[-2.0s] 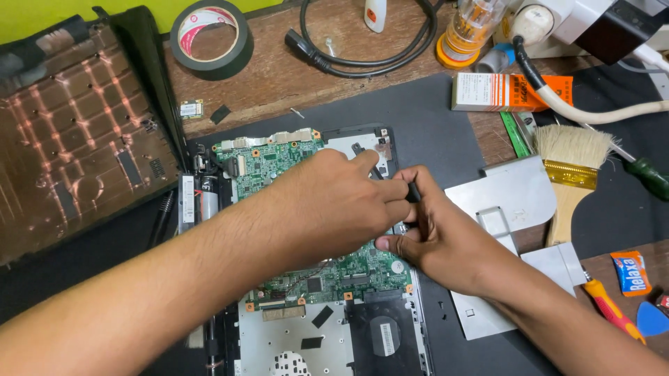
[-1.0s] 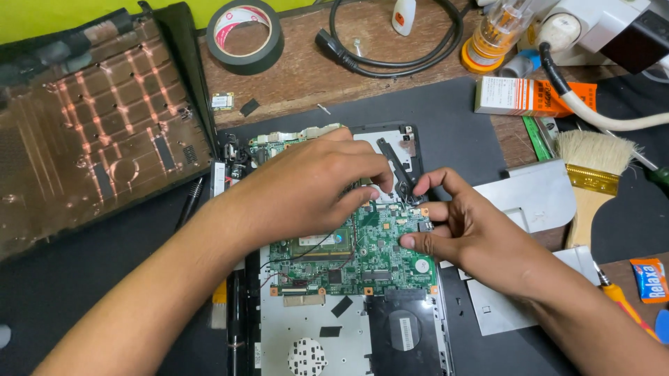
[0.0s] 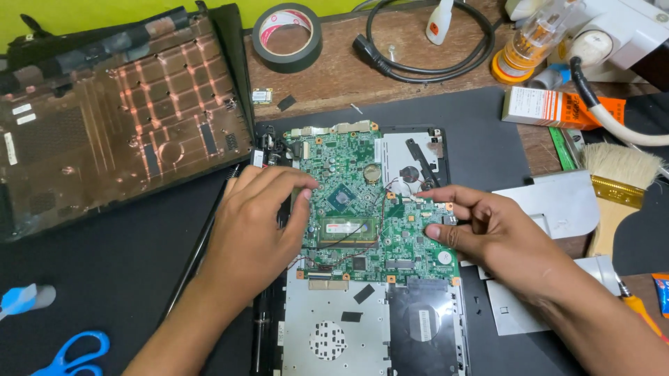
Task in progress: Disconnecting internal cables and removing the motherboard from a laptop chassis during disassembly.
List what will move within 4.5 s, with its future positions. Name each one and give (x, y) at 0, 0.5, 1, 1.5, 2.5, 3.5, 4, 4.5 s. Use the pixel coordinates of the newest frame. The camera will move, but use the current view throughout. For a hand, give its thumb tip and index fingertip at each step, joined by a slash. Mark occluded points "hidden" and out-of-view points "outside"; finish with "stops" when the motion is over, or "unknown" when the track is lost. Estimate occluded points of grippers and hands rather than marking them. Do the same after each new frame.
green laptop motherboard: (358, 209) (349, 209) (351, 203) (356, 200) (420, 177) (556, 168) (558, 170) (541, 165)
flat ribbon cable with blue tip: hidden hidden hidden hidden (346, 253) (346, 253) (407, 213) (385, 217)
left hand: (306, 195)/(317, 187) (305, 198)/(304, 175) (303, 193)/(303, 178) (297, 191)/(300, 170) (343, 189)/(348, 151) (418, 269)/(418, 204) (391, 223)/(402, 196) (401, 229)/(401, 195)
right hand: (426, 231)/(414, 200) (423, 228)/(412, 198) (428, 229)/(421, 197) (443, 218)/(435, 187) (516, 175)/(519, 146) (627, 217)/(596, 183) (608, 230)/(589, 196) (586, 235)/(587, 204)

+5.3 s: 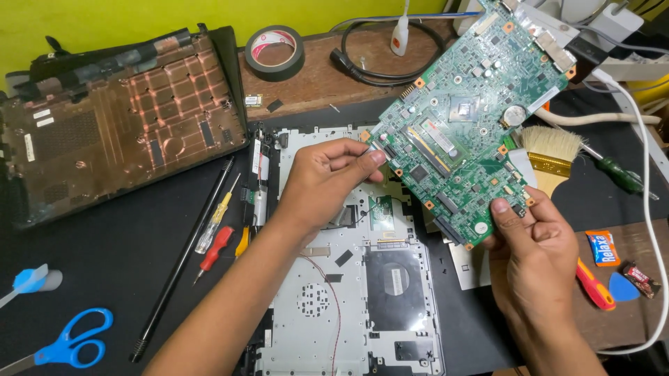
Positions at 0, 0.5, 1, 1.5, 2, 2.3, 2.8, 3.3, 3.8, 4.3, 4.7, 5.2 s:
green laptop motherboard: (465, 131) (473, 139) (450, 165) (455, 164) (461, 163) (469, 162) (468, 163) (467, 164) (484, 157) (465, 164) stops
flat ribbon cable with blue tip: (361, 172) (352, 166) (333, 209) (332, 205) (333, 205) (334, 205) (334, 205) (334, 205) (337, 204) (335, 206) stops
left hand: (381, 158)/(380, 159) (376, 160)/(373, 169) (362, 158)/(365, 163) (372, 159)/(370, 163) (374, 160)/(374, 165) (374, 173)/(376, 160) (375, 167)/(376, 158) (382, 161)/(379, 155) (378, 159)/(375, 151) (378, 158)/(382, 150) (381, 162)/(381, 152) (378, 168)/(374, 165)
right hand: (502, 203)/(518, 190) (479, 229)/(506, 204) (444, 197)/(488, 207) (447, 199)/(493, 212) (456, 198)/(502, 210) (460, 198)/(478, 169) (461, 200)/(497, 198) (460, 202)/(493, 203) (470, 194)/(491, 168) (463, 197)/(504, 217) (461, 198)/(501, 214) (458, 200)/(482, 188)

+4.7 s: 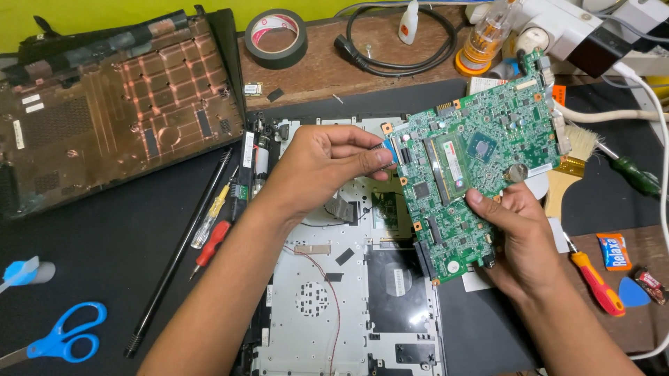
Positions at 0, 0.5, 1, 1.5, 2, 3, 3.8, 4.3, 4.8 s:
green laptop motherboard: (474, 164) (477, 164) (478, 164) (470, 167) (471, 166) (481, 164) (483, 170) (474, 168) (463, 183)
left hand: (387, 159)/(387, 148) (385, 165)/(380, 161) (387, 165)/(384, 159) (389, 162)/(391, 156) (388, 161)/(389, 153) (388, 163)/(385, 159) (384, 166)/(379, 161) (384, 173)/(381, 166) (388, 181)/(386, 166)
right hand: (470, 198)/(511, 215) (467, 200)/(493, 187) (469, 202)/(513, 210) (472, 197)/(508, 211) (471, 199)/(511, 220) (471, 205)/(518, 216) (466, 213)/(512, 223) (474, 202)/(521, 222) (476, 206)/(485, 215)

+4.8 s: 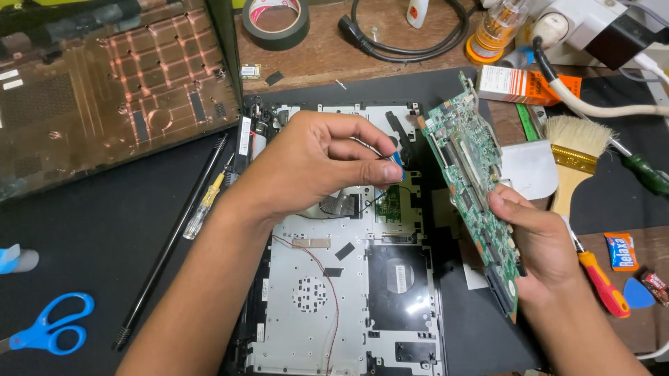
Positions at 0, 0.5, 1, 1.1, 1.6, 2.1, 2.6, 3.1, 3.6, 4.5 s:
green laptop motherboard: (473, 178) (475, 168) (492, 160) (489, 159) (485, 160) (490, 163) (490, 168) (491, 163) (474, 168) (473, 173)
flat ribbon cable with blue tip: (332, 204) (336, 200) (340, 199) (340, 199) (337, 200) (337, 198) (339, 197) (339, 195) (337, 201) (318, 206)
left hand: (398, 174)/(395, 158) (398, 169)/(398, 159) (391, 163)/(389, 156) (393, 162)/(385, 155) (389, 159)/(381, 150) (388, 165)/(382, 156) (388, 159)/(382, 149) (388, 165)/(384, 152) (385, 174)/(387, 139) (318, 230)/(326, 200)
right hand: (486, 202)/(495, 212) (481, 202)/(507, 217) (479, 205)/(518, 209) (479, 204)/(524, 213) (476, 204)/(521, 223) (472, 209)/(509, 213) (464, 209)/(520, 244) (475, 209)/(524, 232) (484, 202)/(518, 213) (483, 200)/(520, 214)

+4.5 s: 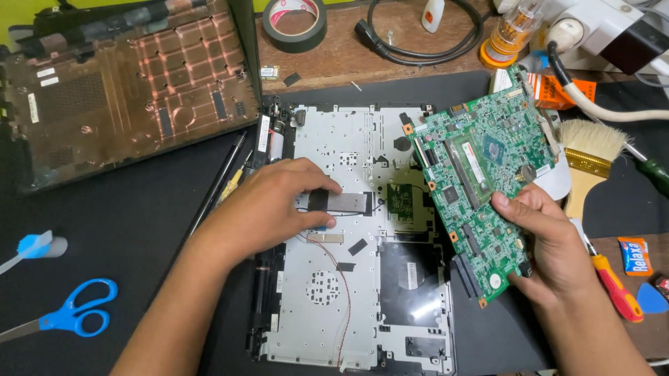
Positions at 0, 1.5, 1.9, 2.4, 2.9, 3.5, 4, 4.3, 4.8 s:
green laptop motherboard: (485, 172) (455, 240) (459, 225) (450, 206) (467, 180) (463, 183) (448, 174) (440, 179) (433, 179)
left hand: (332, 224)/(340, 195) (346, 307)/(370, 286) (370, 286)/(386, 272) (354, 247)/(368, 242) (368, 206)/(348, 191) (369, 208)/(360, 188) (350, 184)/(343, 169) (344, 184)/(340, 169) (305, 238)/(309, 191)
right hand: (494, 199)/(531, 213) (489, 257)/(524, 259) (492, 245)/(536, 252) (484, 236)/(531, 247) (478, 228)/(487, 208) (475, 230)/(512, 238) (459, 221)/(493, 224) (445, 222)/(484, 227) (433, 214)/(477, 223)

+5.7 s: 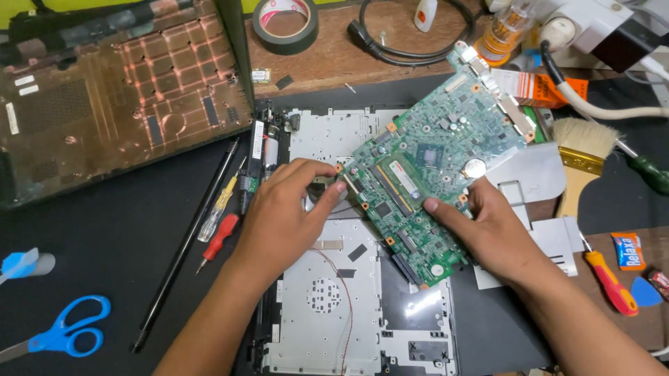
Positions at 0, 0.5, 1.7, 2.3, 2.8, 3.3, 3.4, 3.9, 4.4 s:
green laptop motherboard: (431, 175) (360, 173) (276, 252) (264, 255) (260, 270) (284, 261) (283, 258) (286, 260) (325, 253)
left hand: (338, 186)/(339, 174) (280, 166)/(301, 143) (226, 254)/(213, 211) (212, 260)/(208, 218) (204, 263)/(194, 220) (238, 255)/(233, 219) (242, 257)/(234, 217) (244, 253)/(230, 208) (269, 237)/(269, 204)
right hand: (432, 200)/(463, 208) (368, 193)/(371, 185) (392, 292)/(370, 267) (382, 296)/(356, 272) (391, 296)/(365, 275) (418, 276)/(402, 263) (423, 268)/(406, 258) (434, 252)/(418, 243) (412, 288)/(389, 221)

